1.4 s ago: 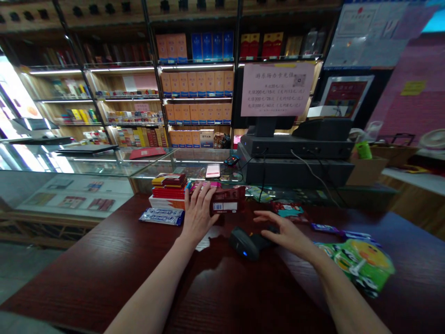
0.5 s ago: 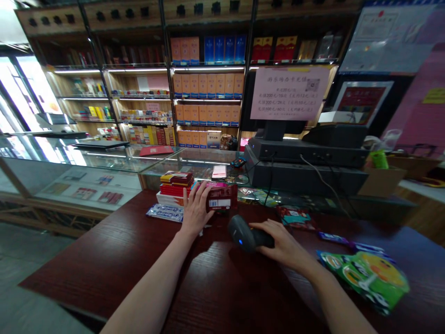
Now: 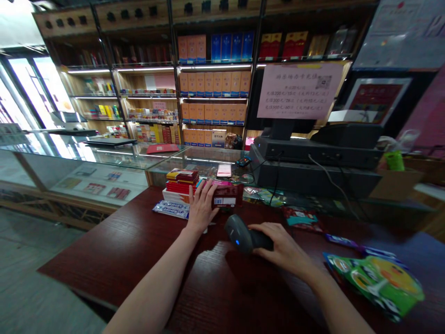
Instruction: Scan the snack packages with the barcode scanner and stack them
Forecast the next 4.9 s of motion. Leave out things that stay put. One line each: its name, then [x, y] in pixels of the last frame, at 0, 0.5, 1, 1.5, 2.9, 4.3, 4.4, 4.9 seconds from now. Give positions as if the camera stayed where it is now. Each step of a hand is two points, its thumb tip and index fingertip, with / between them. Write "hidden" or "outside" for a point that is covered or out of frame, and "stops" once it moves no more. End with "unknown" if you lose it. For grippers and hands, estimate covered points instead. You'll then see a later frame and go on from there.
black handheld barcode scanner: [246, 237] [246, 238] [253, 241] [261, 248] stops
dark red and green snack packet: [222, 195] [222, 195] [225, 196] [225, 195] [256, 214] [253, 201] [251, 200] [225, 183]
left hand: [218, 206]/[216, 185] [218, 206]/[216, 185] [217, 207]/[216, 185] [218, 206]/[216, 185] [238, 218]/[243, 196] [236, 213]/[238, 191] [233, 211]/[236, 190] [213, 194]/[216, 176]
right hand: [255, 250]/[249, 231] [255, 251]/[248, 232] [265, 253]/[255, 234] [276, 261]/[265, 243] [266, 218]/[263, 217] [263, 218]/[262, 199] [262, 217]/[259, 198] [235, 198]/[232, 183]

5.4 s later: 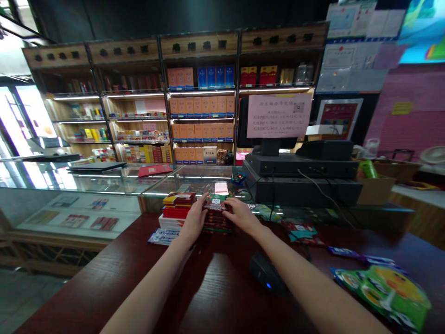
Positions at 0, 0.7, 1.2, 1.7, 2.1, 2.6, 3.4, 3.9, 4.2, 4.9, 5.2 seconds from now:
dark red and teal snack packet: [303, 234] [303, 234] [303, 234] [303, 234] [303, 234] [304, 233] [306, 233] [305, 232] [304, 232] [315, 226] [315, 220]
left hand: [205, 210]/[209, 194] [204, 209]/[208, 197] [205, 210]/[208, 198] [205, 211]/[208, 197] [220, 214]/[224, 199] [258, 221]/[263, 210] [292, 230]/[291, 218] [299, 232]/[291, 224] [296, 229]/[291, 227] [302, 226]/[303, 222] [300, 222]/[303, 214]
right hand: [225, 212]/[221, 205] [224, 210]/[220, 205] [223, 211]/[221, 205] [227, 212]/[226, 204] [246, 219]/[243, 209] [284, 229]/[278, 218] [320, 238]/[312, 229] [320, 241]/[315, 234] [320, 242]/[319, 242] [334, 237]/[325, 233] [336, 234]/[324, 227]

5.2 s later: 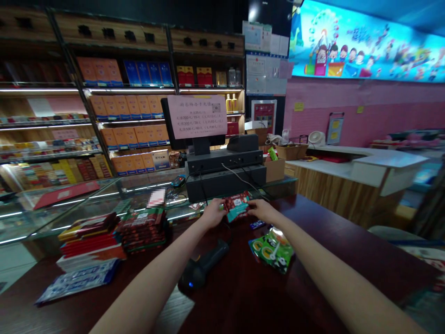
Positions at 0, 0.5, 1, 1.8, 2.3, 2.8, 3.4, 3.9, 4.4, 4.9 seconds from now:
dark red and teal snack packet: [236, 206] [213, 209] [192, 216] [176, 226] [176, 229] [177, 232] [182, 232] [177, 236] [169, 237] [163, 236]
left hand: [225, 212]/[228, 203] [201, 221]/[203, 204] [178, 239]/[177, 211] [167, 247]/[159, 221] [166, 247]/[164, 229] [161, 240]/[155, 224] [168, 247]/[170, 222] [163, 250]/[164, 223] [158, 252]/[156, 225] [153, 251]/[149, 224]
right hand: [250, 213]/[244, 209] [230, 219]/[223, 207] [212, 227]/[202, 208] [200, 234]/[191, 221] [197, 234]/[193, 226] [194, 226]/[196, 227] [195, 224]/[198, 226] [195, 227]/[195, 215] [204, 243]/[199, 233] [210, 279]/[193, 253]

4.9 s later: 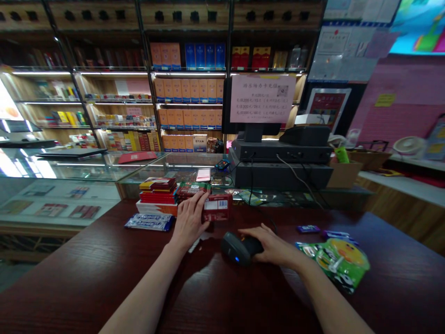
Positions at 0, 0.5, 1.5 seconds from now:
black handheld barcode scanner: [241, 248] [242, 248] [253, 230]
right hand: [255, 260]/[239, 232] [254, 258]/[239, 234] [260, 244]/[251, 225]

